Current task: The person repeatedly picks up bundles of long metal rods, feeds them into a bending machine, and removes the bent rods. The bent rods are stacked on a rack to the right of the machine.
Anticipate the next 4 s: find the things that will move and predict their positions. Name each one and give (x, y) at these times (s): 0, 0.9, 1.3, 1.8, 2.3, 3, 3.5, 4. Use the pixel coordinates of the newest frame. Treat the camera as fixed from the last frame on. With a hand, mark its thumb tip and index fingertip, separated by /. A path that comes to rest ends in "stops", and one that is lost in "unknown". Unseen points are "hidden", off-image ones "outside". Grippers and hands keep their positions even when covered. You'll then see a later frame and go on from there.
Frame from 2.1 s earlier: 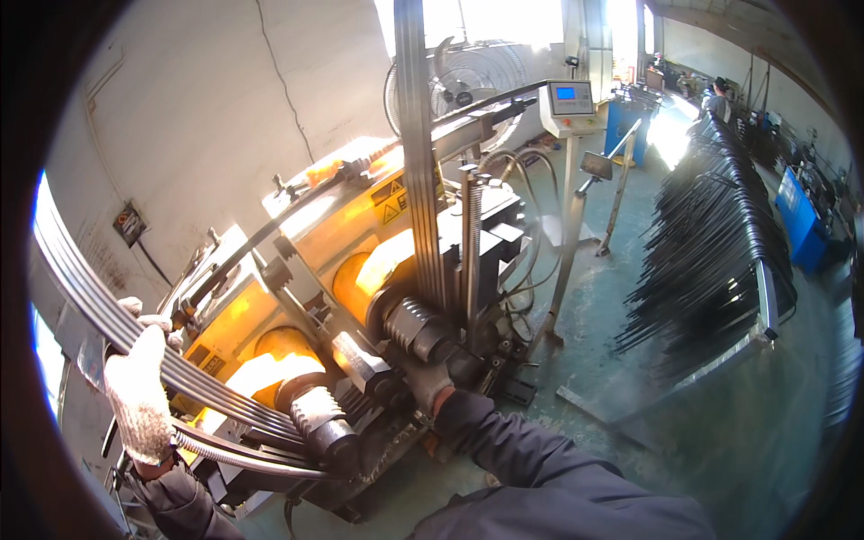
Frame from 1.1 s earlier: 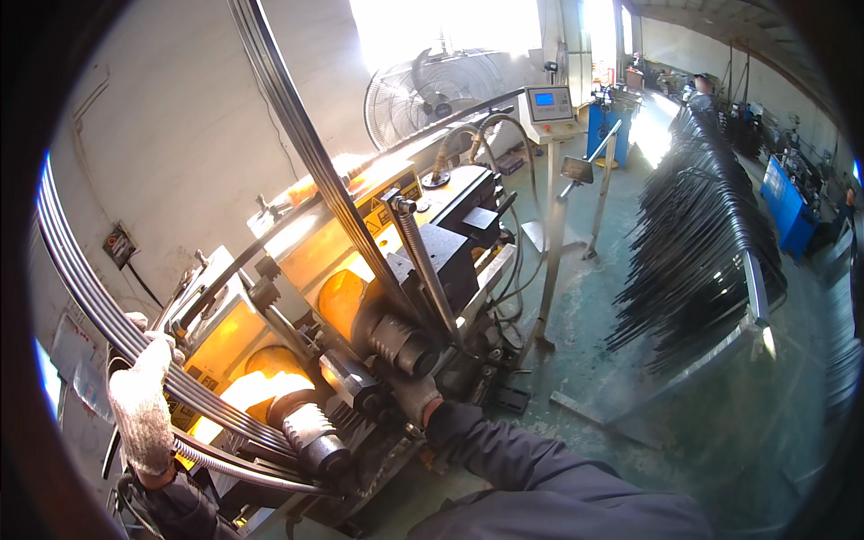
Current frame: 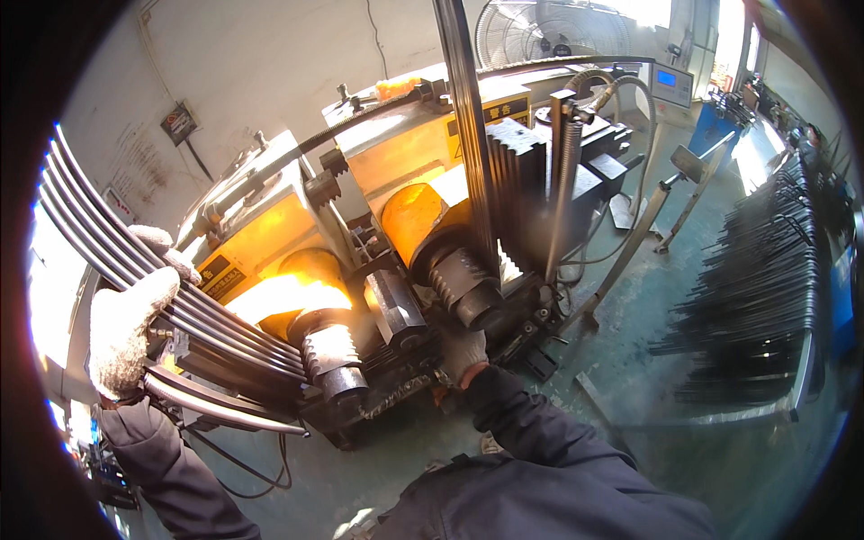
bundle of dark metal rods: (389, 367) (397, 369) (417, 358) (602, 481) (812, 442) (832, 360) (835, 394) (807, 383)
left hand: (165, 275)/(166, 239) (162, 277)/(160, 246) (168, 309)/(151, 284) (359, 507)/(340, 482) (574, 513)/(575, 503) (732, 452)/(727, 439) (765, 437)/(759, 415) (753, 427)/(766, 395)
right hand: (433, 328)/(427, 309) (428, 317)/(427, 308) (418, 323)/(421, 314) (617, 434)/(617, 433) (811, 432)/(818, 422) (836, 358)/(837, 344) (837, 390)/(842, 375) (815, 381)/(826, 351)

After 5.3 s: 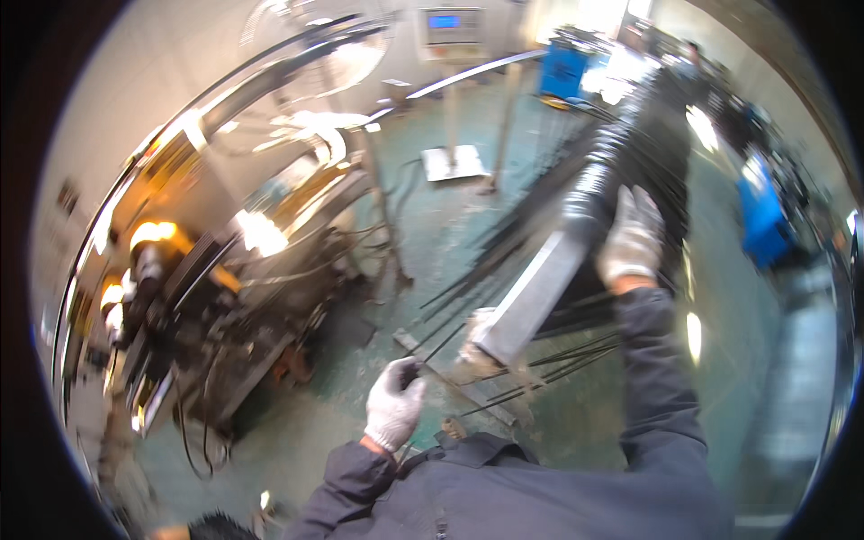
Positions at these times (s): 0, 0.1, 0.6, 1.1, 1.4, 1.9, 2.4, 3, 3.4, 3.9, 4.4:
bundle of dark metal rods: (583, 223) (591, 201) hidden hidden hidden hidden hidden hidden hidden hidden hidden
bundle of dark metal rods: hidden hidden hidden hidden hidden outside outside outside outside (149, 461) (137, 384)
left hand: (419, 382)/(413, 364) (417, 384)/(409, 364) (264, 505)/(253, 500) unknown
right hand: (618, 232)/(619, 197) (624, 215)/(622, 188) (507, 200)/(517, 173) outside/(203, 531) outside outside outside (238, 518)/(239, 503) (265, 446)/(264, 443) (235, 337)/(234, 321) (188, 300)/(187, 304)

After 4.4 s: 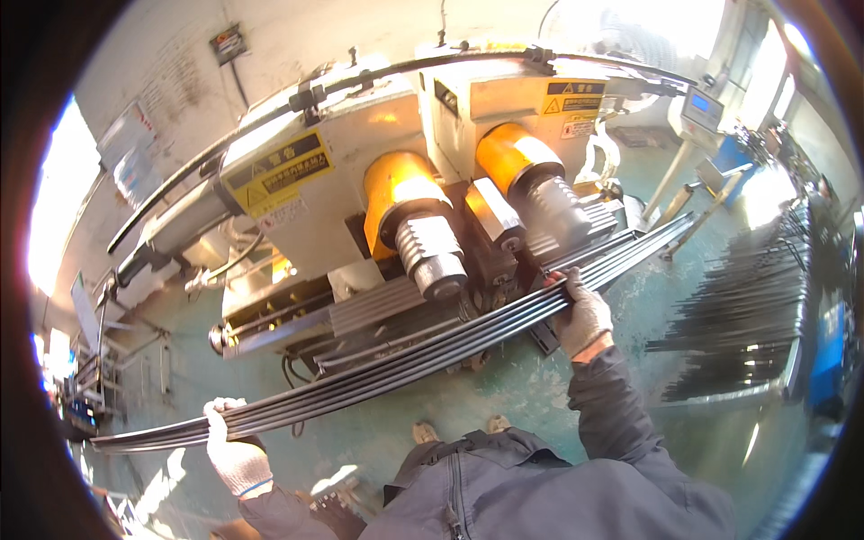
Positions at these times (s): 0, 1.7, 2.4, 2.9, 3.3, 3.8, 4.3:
bundle of dark metal rods: (432, 356) (484, 279) (408, 304) (391, 311) (471, 301) (466, 355) (437, 315)
left hand: (207, 411)/(217, 404) (258, 342)/(270, 330) (191, 380)/(200, 369) (151, 390)/(158, 382) (178, 408)/(188, 398) (286, 405)/(295, 396) (313, 398)/(309, 392)
right hand: (575, 271)/(562, 273) (529, 303)/(513, 311) (550, 369)/(546, 388) (509, 410)/(511, 423) (511, 415)/(515, 426) (521, 375)/(525, 374) (521, 376)/(525, 381)

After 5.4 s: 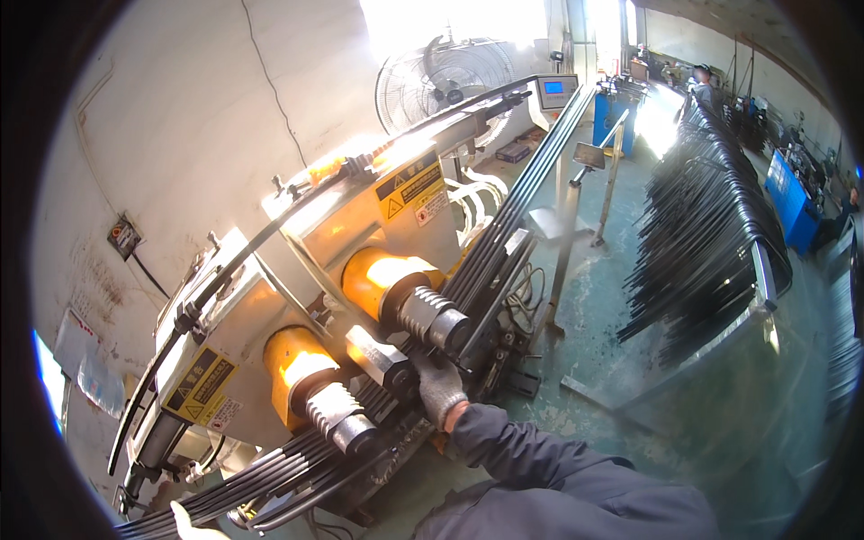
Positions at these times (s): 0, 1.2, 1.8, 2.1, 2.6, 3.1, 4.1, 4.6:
bundle of dark metal rods: (385, 394) (386, 403) (386, 402) (385, 402) (384, 401) (387, 399) (390, 402) (512, 421)
left hand: (183, 516)/(178, 505) (172, 309)/(175, 300) (166, 307)/(163, 291) (169, 311)/(169, 301) (159, 311)/(152, 298) (156, 341)/(145, 312) (152, 351)/(146, 331) outside/(176, 530)
right hand: (415, 351)/(410, 350) (398, 344)/(398, 338) (397, 344)/(397, 336) (396, 344)/(397, 334) (394, 347)/(396, 336) (401, 363)/(401, 356) (404, 380)/(395, 370) (499, 399)/(494, 398)

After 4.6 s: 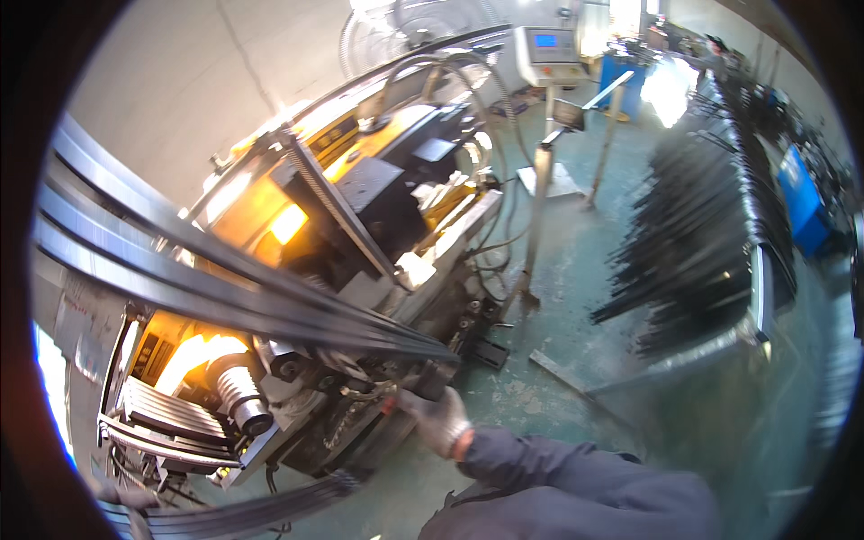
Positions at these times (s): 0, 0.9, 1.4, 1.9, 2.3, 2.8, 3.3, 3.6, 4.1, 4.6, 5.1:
bundle of dark metal rods: (394, 429) (765, 247) (744, 224) hidden hidden hidden hidden hidden hidden hidden hidden
left hand: (135, 515)/(116, 487) (593, 453)/(591, 443) (601, 475)/(594, 469) outside unknown
right hand: (406, 394)/(401, 391) (771, 254)/(776, 227) (758, 229)/(755, 211) (599, 436)/(599, 427) outside outside outside outside outside outside outside

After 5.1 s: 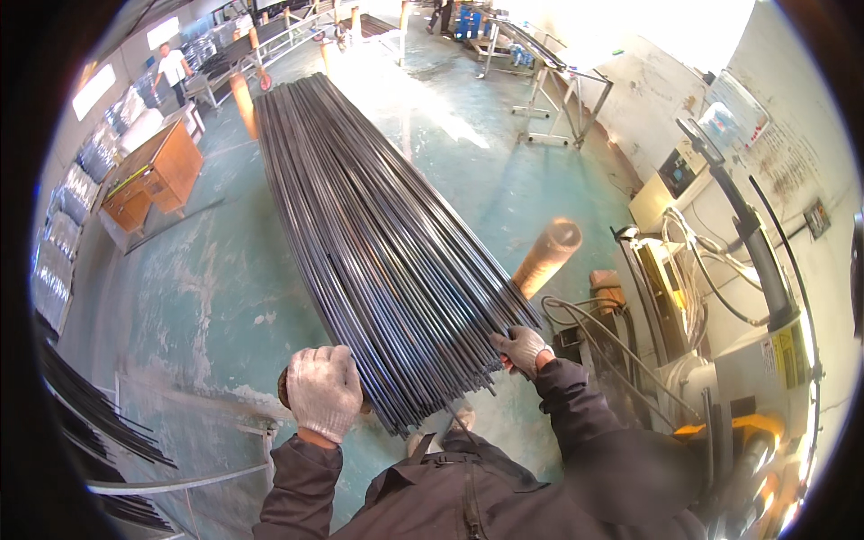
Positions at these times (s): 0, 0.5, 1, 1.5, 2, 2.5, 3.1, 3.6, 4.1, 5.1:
bundle of dark metal rods: (425, 236) (433, 300) (517, 432) (673, 471) (719, 463) (713, 480) (701, 483) (706, 487) (712, 448) (702, 425)
left hand: (351, 360)/(346, 355) (449, 388)/(450, 388) (505, 370)/(509, 373) (703, 392)/(703, 381) (733, 292)/(731, 299) (710, 312)/(705, 323) (701, 303)/(700, 313) (697, 301)/(698, 309) (711, 357)/(711, 363) (642, 179)/(641, 186)
right hand: (491, 338)/(501, 348) (517, 443)/(532, 445) outside outside outside/(695, 536) (716, 507)/(716, 500) (708, 499)/(706, 493) (708, 516)/(702, 505) (658, 519)/(653, 517) (582, 514)/(573, 513)

